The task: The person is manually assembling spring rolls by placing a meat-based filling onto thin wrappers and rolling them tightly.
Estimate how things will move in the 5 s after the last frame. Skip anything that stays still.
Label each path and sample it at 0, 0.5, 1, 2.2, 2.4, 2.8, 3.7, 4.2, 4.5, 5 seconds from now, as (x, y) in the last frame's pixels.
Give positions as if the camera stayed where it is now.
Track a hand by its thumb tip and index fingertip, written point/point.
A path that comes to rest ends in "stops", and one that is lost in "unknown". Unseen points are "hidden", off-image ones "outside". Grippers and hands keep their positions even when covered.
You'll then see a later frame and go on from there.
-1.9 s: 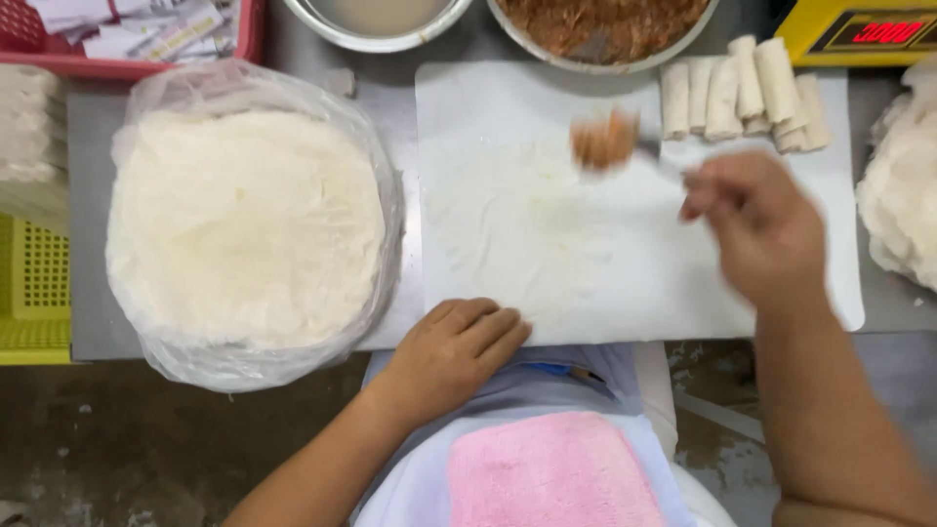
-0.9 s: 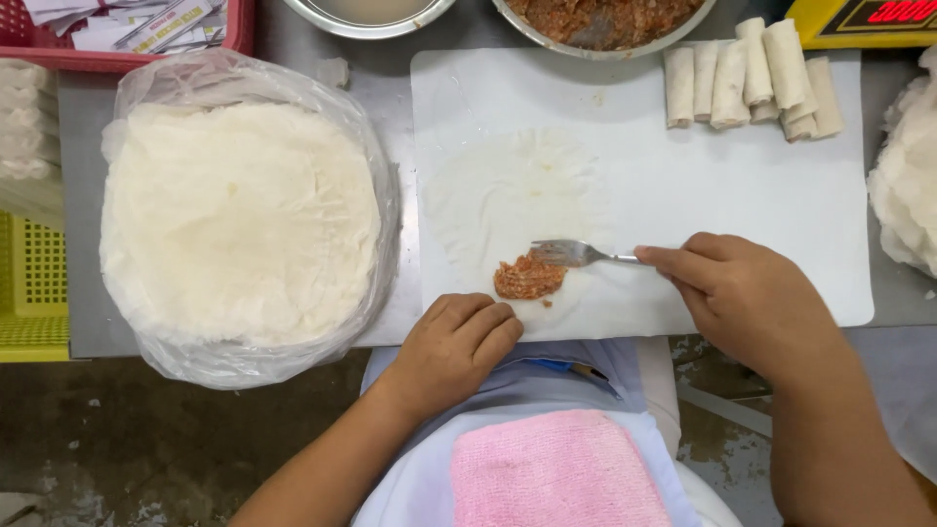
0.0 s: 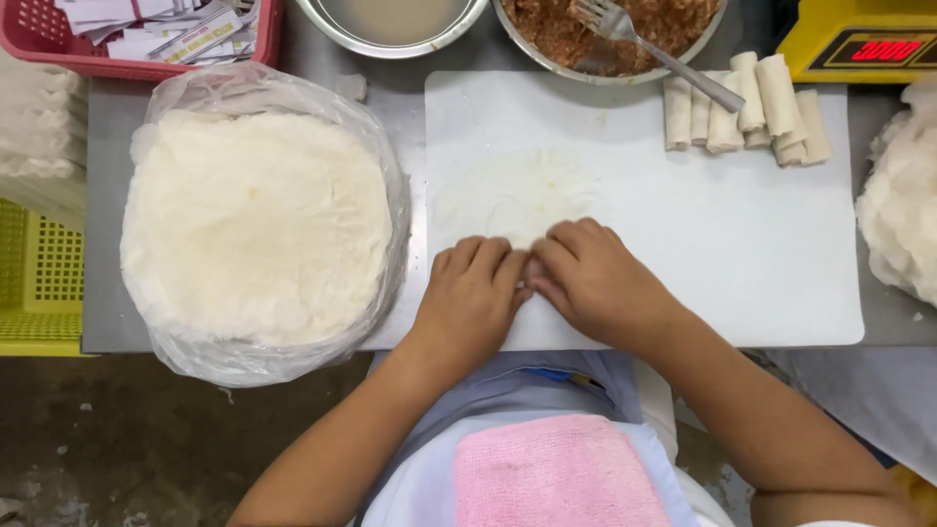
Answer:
spring roll wrapper: (515, 220) (524, 215) (523, 206) (531, 199) (531, 200) (529, 186) (526, 274) stops
left hand: (525, 288)/(522, 254) (497, 262)/(500, 251) (499, 267)/(486, 269) (523, 262)/(538, 232) (533, 254)/(531, 241) (526, 227)/(526, 219) (526, 316)/(532, 296) (527, 310)/(530, 294) (529, 310)/(530, 292) (519, 304)/(529, 295)
right hand: (534, 281)/(536, 252) (569, 257)/(561, 250) (525, 259)/(505, 235) (551, 265)/(541, 253) (549, 269)/(545, 256) (546, 212)/(545, 194) (509, 123)/(489, 69) (610, 227)/(518, 237) (568, 235)/(489, 220) (601, 262)/(541, 223)

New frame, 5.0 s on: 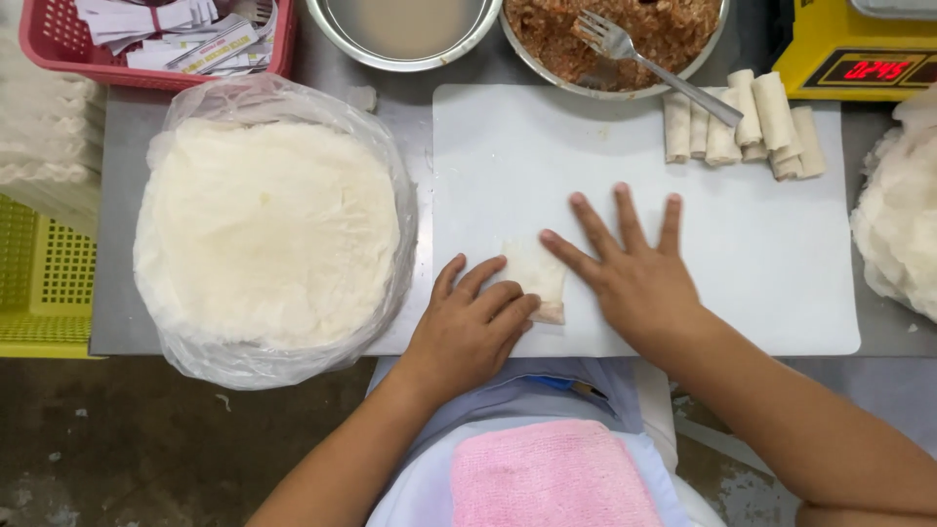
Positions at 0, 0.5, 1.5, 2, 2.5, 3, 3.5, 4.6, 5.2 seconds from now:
spring roll wrapper: (536, 284) (535, 283) (534, 264) (543, 246) (542, 255) (907, 109) hidden hidden hidden
spring roll wrapper: hidden hidden hidden hidden hidden hidden (266, 221) (508, 194) (550, 244)
left hand: (523, 313)/(532, 303) (527, 319)/(532, 302) (525, 265)/(518, 262) (532, 224)/(523, 225) (529, 279)/(534, 238) (412, 318)/(418, 288) (314, 262)/(301, 261) (431, 196)/(454, 181) (514, 326)/(528, 316)
right hand: (602, 273)/(544, 234) (634, 312)/(549, 285) (550, 263)/(547, 248) (574, 209)/(571, 167) (540, 286)/(551, 238) (905, 126)/(885, 152) (607, 264)/(613, 228) (598, 157)/(588, 143) (699, 111)/(681, 61)

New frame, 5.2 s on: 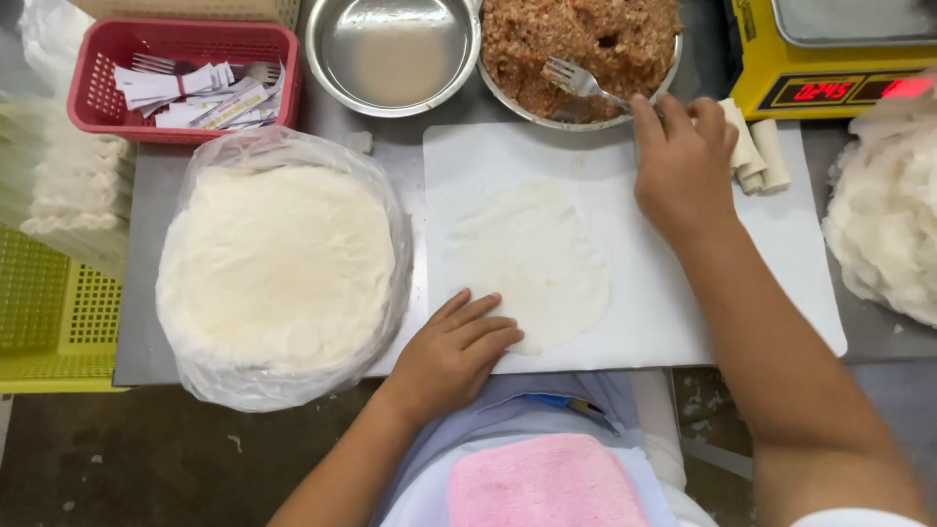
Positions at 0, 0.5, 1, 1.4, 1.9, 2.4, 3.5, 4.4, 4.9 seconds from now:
metal fork: (622, 101) (621, 102) (622, 158) (596, 300) (589, 319) (566, 291) (612, 90) stops
spring roll wrapper: (530, 268) (530, 268) (530, 268) (530, 268) (530, 268) (530, 268) (513, 255) (517, 235) (534, 235)
portion of meat filling: hidden hidden (552, 153) (515, 309) (520, 311) (523, 315) hidden hidden hidden
left hand: (504, 344)/(516, 335) (501, 346)/(503, 344) (502, 346)/(502, 344) (498, 334)/(498, 334) (487, 335)/(501, 333) (499, 352)/(509, 351) (498, 301)/(497, 293) (478, 279)/(487, 271) (510, 287)/(524, 271)
right hand: (661, 141)/(639, 99) (655, 137)/(632, 102) (663, 177)/(632, 157) (652, 325)/(619, 293) (649, 332)/(611, 316) (612, 301)/(585, 288) (560, 298)/(550, 288) (527, 286)/(507, 265) (575, 283)/(559, 267)

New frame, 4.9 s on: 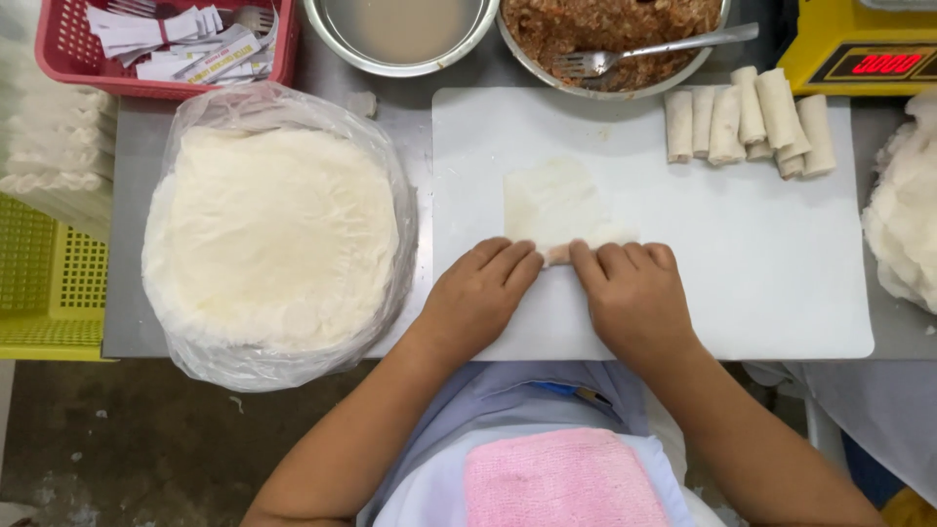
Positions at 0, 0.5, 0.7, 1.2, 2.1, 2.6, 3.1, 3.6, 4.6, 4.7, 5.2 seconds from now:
spring roll wrapper: (559, 217) (531, 242) (534, 245) (535, 232) (525, 284) (526, 288) (526, 286) (530, 276) (532, 250) (530, 242) (527, 254)
left hand: (524, 269)/(540, 252) (517, 306)/(553, 287) (521, 290)/(526, 279) (525, 272)/(530, 258) (519, 317)/(521, 306) (520, 319)/(521, 302) (519, 323)/(520, 309) (515, 298)/(512, 282) (517, 239)/(509, 237) (515, 221)/(504, 222) (518, 253)/(512, 246)
right hand: (594, 266)/(577, 248) (552, 320)/(528, 297) (544, 302)/(537, 286) (546, 245)/(544, 219) (565, 77)/(495, 58) (557, 245)/(481, 229) (632, 270)/(546, 241) (543, 295)/(548, 295) (550, 219)/(544, 194) (555, 204)/(547, 178) (534, 273)/(538, 237)

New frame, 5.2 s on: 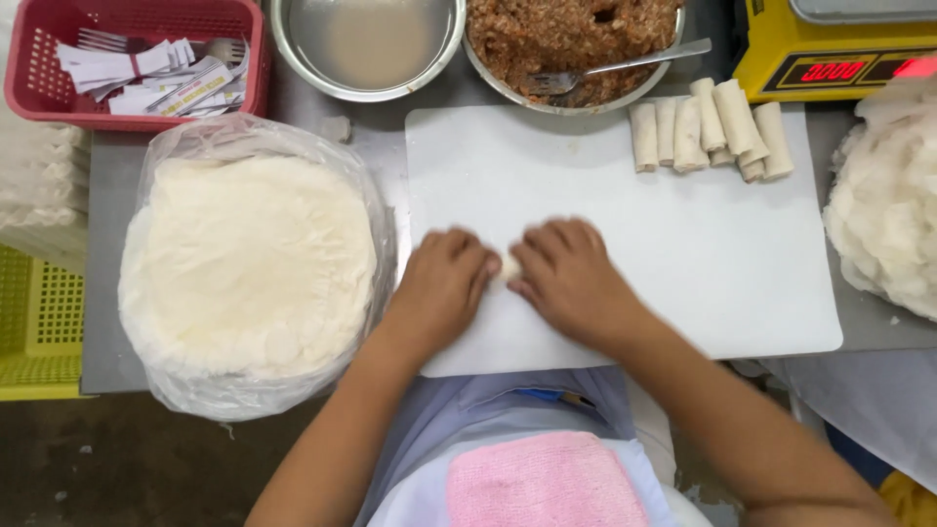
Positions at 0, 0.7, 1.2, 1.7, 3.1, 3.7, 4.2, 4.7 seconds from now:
metal fork: (619, 66) (619, 66) (619, 66) (619, 66) (602, 64) (610, 199) (584, 324) (589, 299)
spring roll wrapper: (507, 266) (657, 134) stops
spring roll wrapper: hidden (244, 256) (168, 253) (374, 295) (511, 256) stops
portion of meat filling: hidden hidden hidden hidden hidden (544, 198) (518, 314) (520, 322)
left hand: (496, 267)/(490, 261) (266, 291)/(254, 281) (105, 265)/(126, 246) (193, 256)/(361, 202) (490, 345)/(504, 345) (487, 342)/(498, 338) (480, 340)/(494, 338) (492, 356)/(505, 352)
right hand: (513, 286)/(515, 250) (596, 240)/(605, 204) (523, 305)/(523, 278) (506, 257)/(473, 175) (625, 97)/(612, 64) (649, 217)/(635, 201) (665, 341)/(621, 314) (663, 310)/(626, 292)

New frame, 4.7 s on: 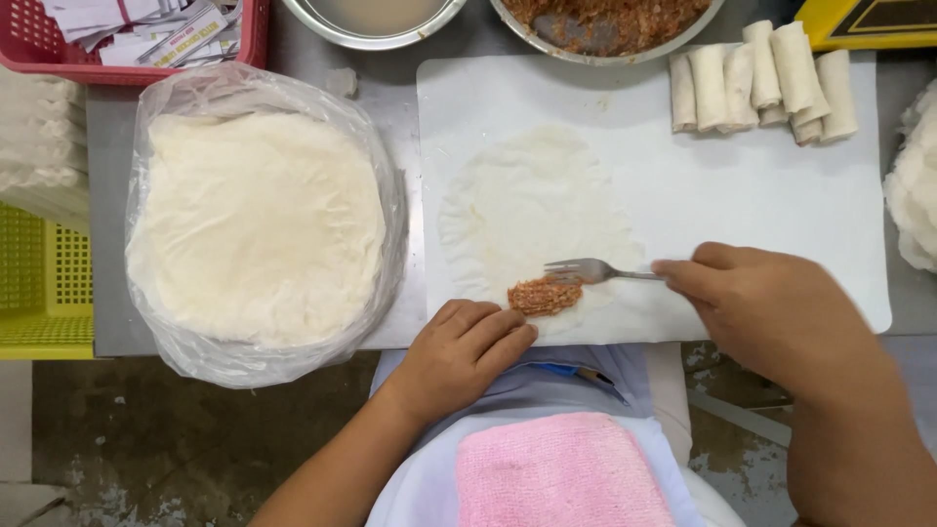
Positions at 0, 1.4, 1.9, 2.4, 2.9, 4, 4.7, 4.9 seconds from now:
metal fork: (621, 274) outside stops
spring roll wrapper: (539, 227) (533, 222) (528, 199) (548, 195) (541, 196) (531, 178) (535, 270) (529, 271)
left hand: (513, 333)/(528, 328) (515, 289)/(515, 273) (502, 242)/(497, 241) (512, 264)/(528, 251) (523, 263)/(543, 248) (529, 225)/(531, 206) (526, 309)/(532, 294) (525, 312)/(530, 296)
right hand: (702, 288)/(661, 267) (571, 268)/(572, 267) (559, 228)/(562, 212) (561, 263)/(544, 240) (569, 272)/(556, 250) (551, 188)/(557, 160) (526, 42)/outside (508, 12)/outside

